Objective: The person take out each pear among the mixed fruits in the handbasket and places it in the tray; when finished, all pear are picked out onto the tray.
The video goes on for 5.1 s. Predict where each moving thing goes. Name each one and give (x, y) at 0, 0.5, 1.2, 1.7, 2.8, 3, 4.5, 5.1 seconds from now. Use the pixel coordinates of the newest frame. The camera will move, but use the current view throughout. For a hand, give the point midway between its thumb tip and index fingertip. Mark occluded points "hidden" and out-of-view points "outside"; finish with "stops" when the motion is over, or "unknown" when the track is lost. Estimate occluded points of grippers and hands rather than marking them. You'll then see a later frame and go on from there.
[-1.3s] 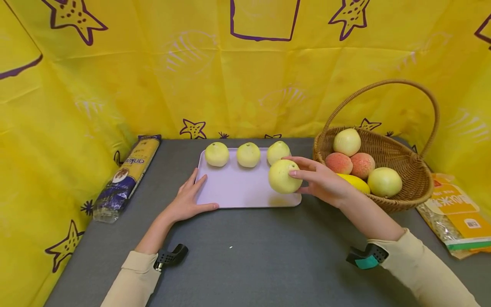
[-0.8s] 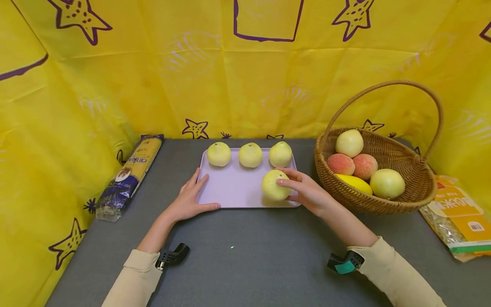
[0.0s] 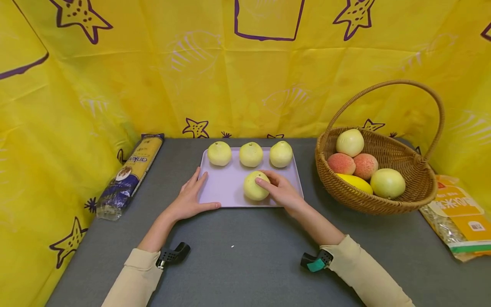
round yellow-green pear: (256, 186) (240, 188) (221, 188) (215, 187) stops
right hand: (253, 177) (236, 178) (217, 178) (211, 177) (225, 185) (233, 188) (290, 198) (322, 186)

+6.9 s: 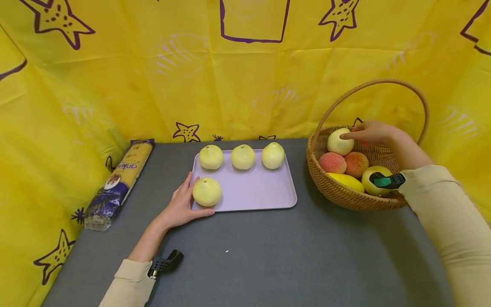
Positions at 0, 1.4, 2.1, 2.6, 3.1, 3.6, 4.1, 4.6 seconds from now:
yellow-green pear with long stem: (341, 142) (342, 141) (349, 145) (347, 158) (343, 161) (338, 164) (321, 167) (294, 178)
right hand: (346, 137) (344, 140) (351, 143) (350, 155) (347, 159) (341, 162) (322, 167) (294, 179)

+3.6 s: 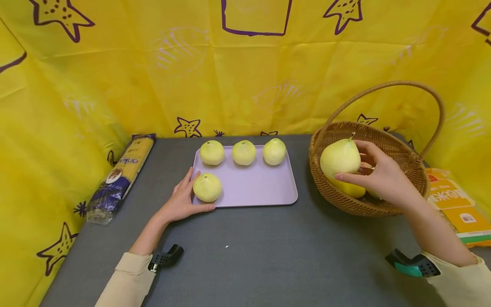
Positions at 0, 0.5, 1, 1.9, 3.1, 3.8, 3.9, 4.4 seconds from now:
yellow-green pear with long stem: (340, 160) (322, 163) (295, 174) (265, 184) (242, 188) stops
right hand: (343, 159) (324, 163) (295, 175) (262, 184) (239, 189) (242, 186) (245, 186) (266, 185)

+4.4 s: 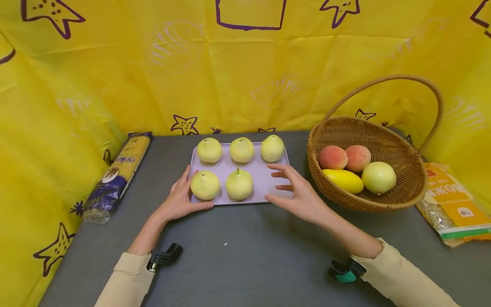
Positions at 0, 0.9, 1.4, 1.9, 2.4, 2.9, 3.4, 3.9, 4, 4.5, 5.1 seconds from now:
large yellow-green pear: (379, 177) (379, 177) (379, 177) (379, 177) (379, 177) (381, 180) (381, 183) (381, 180) (381, 178) (370, 171) (348, 167)
right hand: (264, 182) (323, 169) (347, 165) (357, 165) (369, 166) (373, 176) (375, 180) (376, 179) (375, 177) (367, 167) (345, 164)

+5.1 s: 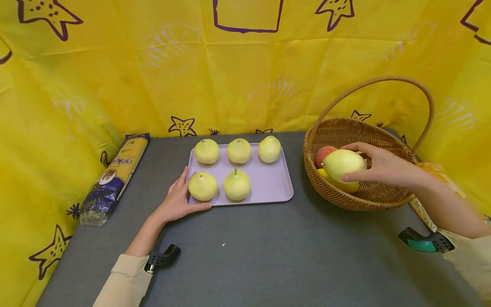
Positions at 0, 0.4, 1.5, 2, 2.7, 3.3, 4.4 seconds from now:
large yellow-green pear: (344, 166) (334, 163) (298, 172) (283, 181) (274, 185) stops
right hand: (341, 164) (332, 160) (295, 168) (279, 178) (273, 182) (270, 181) (272, 185)

